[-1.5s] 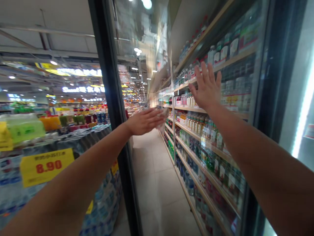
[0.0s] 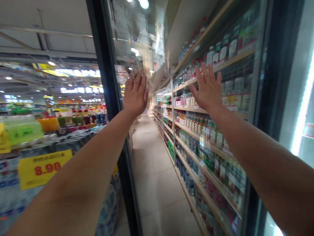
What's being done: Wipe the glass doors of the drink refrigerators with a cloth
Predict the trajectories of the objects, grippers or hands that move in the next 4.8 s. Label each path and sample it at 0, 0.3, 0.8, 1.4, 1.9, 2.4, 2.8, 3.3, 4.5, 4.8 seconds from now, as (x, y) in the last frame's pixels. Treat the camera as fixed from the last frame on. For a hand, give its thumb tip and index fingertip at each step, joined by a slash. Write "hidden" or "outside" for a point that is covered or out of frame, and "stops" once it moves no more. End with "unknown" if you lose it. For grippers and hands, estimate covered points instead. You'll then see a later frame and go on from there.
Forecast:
light-colored cleaning cloth: (142, 80) (160, 82) (149, 76) (148, 78) (159, 84) (148, 84) (180, 122) (175, 113) (182, 108) (170, 118)
black-framed glass refrigerator door: (189, 118) (189, 119) (188, 117) (189, 118) (190, 117) (191, 117) (189, 118) (182, 117) (184, 122) (183, 123)
left hand: (152, 93)/(151, 77) (163, 105)/(168, 93) (159, 92)/(160, 78) (158, 89)/(154, 74) (160, 104)/(164, 90) (151, 99)/(153, 85) (176, 131)/(185, 125) (176, 118)/(171, 103) (147, 123)/(139, 108) (149, 122)/(141, 107)
right hand: (191, 85)/(195, 67) (192, 85)/(195, 68) (197, 87)/(194, 71) (200, 88)/(194, 74) (200, 89)/(194, 74) (200, 89)/(194, 74) (199, 89)/(195, 75) (194, 102)/(188, 91) (186, 114)/(181, 101) (174, 125)/(169, 117)

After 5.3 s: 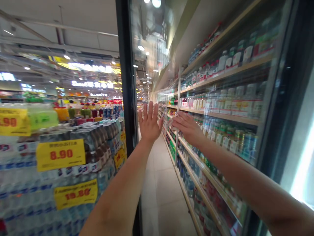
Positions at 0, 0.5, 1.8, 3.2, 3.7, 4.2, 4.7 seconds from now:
light-colored cleaning cloth: (175, 122) (192, 108) (196, 109) (182, 122) (183, 115) (194, 107) (202, 107)
right hand: (183, 123)/(173, 121) (190, 116)/(185, 108) (195, 118)/(188, 109) (188, 126)/(178, 119) (188, 122)/(178, 115) (194, 116)/(185, 111) (200, 116)/(193, 106)

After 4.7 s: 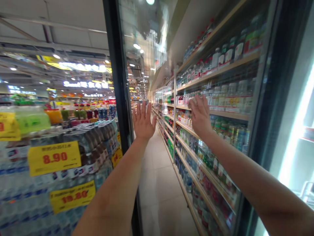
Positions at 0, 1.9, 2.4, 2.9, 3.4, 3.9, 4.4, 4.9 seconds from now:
light-colored cleaning cloth: (194, 104) hidden hidden hidden (180, 124) (172, 122) (172, 118) (186, 108)
black-framed glass refrigerator door: (189, 118) hidden hidden (185, 121) (183, 119) (178, 119) (172, 118) (173, 119)

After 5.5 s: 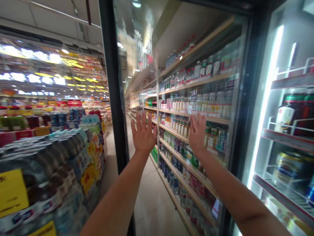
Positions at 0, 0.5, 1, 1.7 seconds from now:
light-colored cleaning cloth: (196, 120) (191, 130) (202, 122) (171, 123)
right hand: (192, 127)/(188, 118) (195, 132)/(191, 125) (204, 125)/(201, 117) (177, 125)/(170, 119)

